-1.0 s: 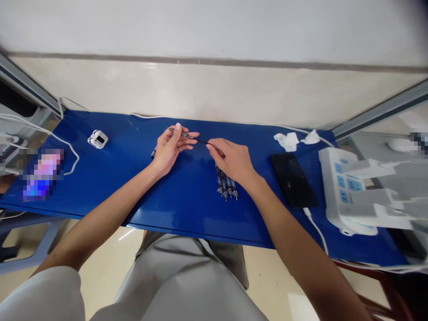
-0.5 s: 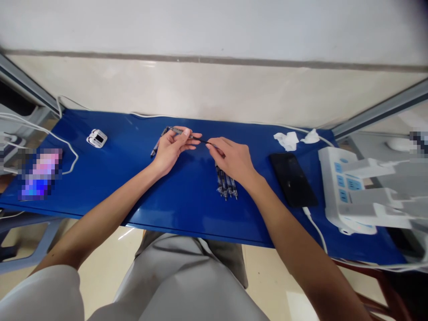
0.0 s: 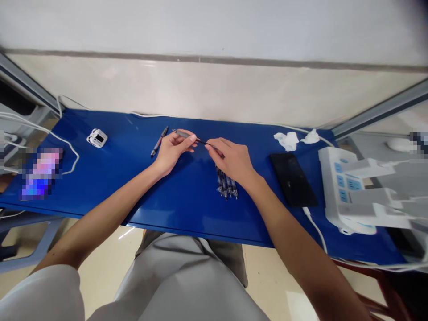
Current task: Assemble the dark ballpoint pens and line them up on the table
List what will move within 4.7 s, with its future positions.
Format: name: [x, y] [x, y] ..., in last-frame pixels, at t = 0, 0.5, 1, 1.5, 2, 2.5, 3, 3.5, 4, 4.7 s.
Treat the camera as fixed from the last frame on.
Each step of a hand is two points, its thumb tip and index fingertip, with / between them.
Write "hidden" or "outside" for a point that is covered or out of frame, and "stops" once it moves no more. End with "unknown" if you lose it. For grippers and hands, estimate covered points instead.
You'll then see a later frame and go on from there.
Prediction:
dark ballpoint pen with black refill: [198, 140] [201, 146] [201, 147] [200, 146] [200, 146] [201, 143] [201, 145] [201, 145] [202, 144] [210, 138]
left hand: [196, 136]/[194, 136] [204, 147]/[202, 144] [205, 149]/[203, 145] [205, 149]/[203, 145] [205, 149]/[203, 144] [201, 140]/[198, 139] [201, 148]/[200, 143] [200, 147]/[204, 143] [200, 146]/[202, 143] [199, 143]/[200, 139]
right hand: [208, 146]/[206, 144] [206, 150]/[210, 147] [204, 152]/[207, 151] [205, 152]/[210, 153] [205, 151]/[206, 151] [206, 148]/[205, 146] [208, 148]/[204, 143] [207, 148]/[203, 142] [209, 147]/[205, 145] [211, 144]/[212, 132]

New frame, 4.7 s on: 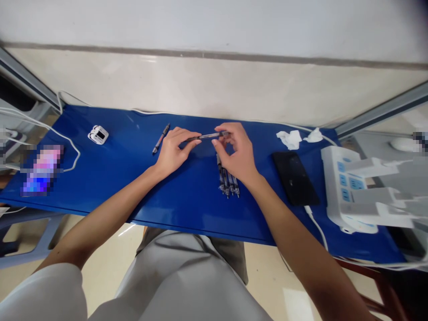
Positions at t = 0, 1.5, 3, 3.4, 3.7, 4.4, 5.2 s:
dark ballpoint pen with black refill: [213, 136] [255, 140] [259, 170] [235, 179] stops
dark ballpoint pen with red refill: [161, 138] hidden [168, 128] [180, 140] [197, 141] [209, 143] [211, 146]
left hand: [201, 141]/[202, 137] [182, 132]/[178, 121] [170, 131]/[173, 117] [186, 127]/[188, 119] [193, 132]/[192, 126] [200, 136]/[204, 135] [206, 142]/[206, 136]
right hand: [214, 141]/[215, 130] [276, 103]/[262, 131] [264, 167]/[257, 155] [233, 184]/[233, 168] [226, 163]/[225, 150] [213, 149]/[212, 152] [213, 150]/[212, 152]

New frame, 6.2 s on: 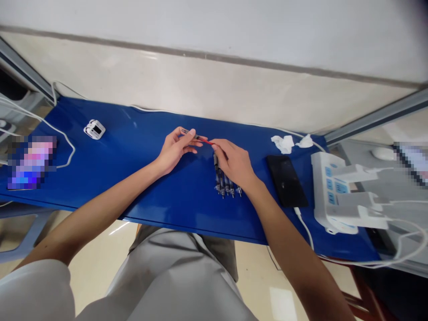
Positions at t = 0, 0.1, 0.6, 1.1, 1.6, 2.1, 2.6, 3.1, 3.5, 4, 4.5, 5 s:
left hand: [196, 129]/[190, 137] [195, 128]/[190, 135] [185, 119]/[186, 123] [199, 134]/[199, 132] [205, 143]/[203, 138] [210, 151]/[207, 147] [210, 151]/[208, 145] [209, 150]/[207, 144] [208, 150]/[207, 144] [208, 150]/[207, 143] [208, 148]/[206, 142] [205, 144]/[203, 139]
right hand: [215, 147]/[208, 143] [216, 146]/[208, 142] [221, 145]/[211, 136] [212, 149]/[211, 145] [211, 150]/[210, 148] [209, 153]/[210, 153] [208, 153]/[209, 149] [210, 152]/[206, 150] [209, 153]/[209, 149] [209, 152]/[208, 153] [210, 149]/[211, 153] [214, 144]/[213, 149]

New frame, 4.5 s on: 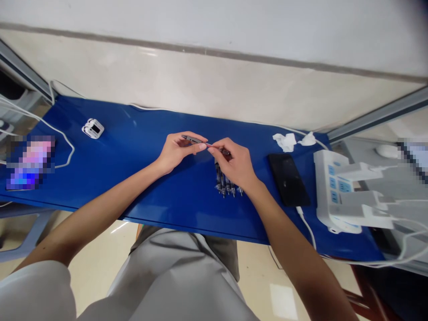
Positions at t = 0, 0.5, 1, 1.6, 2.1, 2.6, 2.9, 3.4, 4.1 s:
dark ballpoint pen with red refill: [207, 144] [208, 142] [223, 138] [237, 137] [259, 149] [259, 148] [249, 126] [247, 172] [245, 169]
left hand: [208, 147]/[206, 141] [205, 143]/[204, 138] [210, 151]/[209, 147] [213, 148]/[209, 149] [187, 120]/[191, 134] [190, 124]/[190, 137] [189, 123]/[190, 136] [191, 126]/[192, 136] [198, 134]/[197, 139]
right hand: [210, 148]/[212, 151] [214, 143]/[213, 147] [225, 137]/[223, 135] [245, 124]/[243, 132] [284, 118]/[276, 143] [294, 112]/[275, 143] [278, 113]/[245, 132] [238, 180]/[239, 164] [231, 181]/[236, 169]

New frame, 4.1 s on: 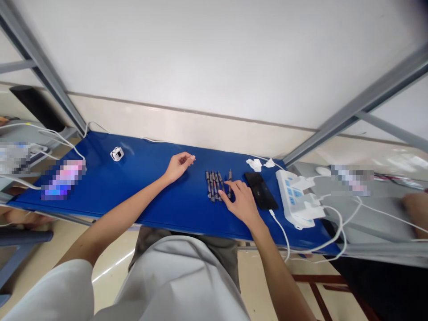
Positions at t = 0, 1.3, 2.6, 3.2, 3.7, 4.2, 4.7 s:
dark ballpoint pen with red refill: [230, 184] [225, 195] [220, 191] stops
left hand: [196, 156]/[195, 161] [214, 203]/[225, 185] [163, 136]/[166, 137] [154, 136]/[163, 140] stops
right hand: [220, 191]/[223, 183] [215, 204]/[219, 190] [231, 146]/[232, 156] [238, 150]/[238, 161] [237, 150]/[238, 161] [237, 150]/[237, 161] [232, 151]/[234, 158]

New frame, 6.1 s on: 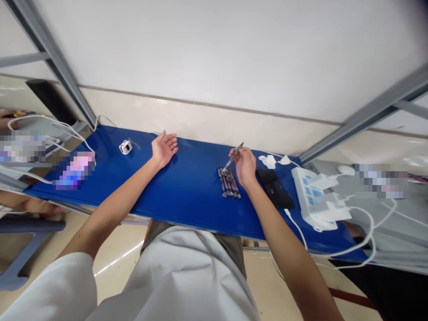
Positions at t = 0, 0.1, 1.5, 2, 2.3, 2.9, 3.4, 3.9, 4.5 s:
dark ballpoint pen: [234, 155] [236, 155] [195, 152] [193, 150] [192, 150] [191, 150] [191, 149] [187, 147] [184, 143]
left hand: [165, 129]/[174, 134] [166, 129]/[175, 134] [194, 146]/[195, 144] [193, 146]/[194, 143] [192, 145]/[193, 142] [192, 145]/[192, 143] [190, 144]/[192, 142] [188, 139]/[184, 143] [180, 132]/[181, 133]
right hand: [239, 148]/[238, 151] [241, 146]/[240, 151] [187, 152]/[192, 158] [190, 151]/[191, 158] [188, 153]/[190, 158] [186, 154]/[192, 158] [192, 149]/[188, 157] [189, 154]/[194, 157] [190, 153]/[189, 155]

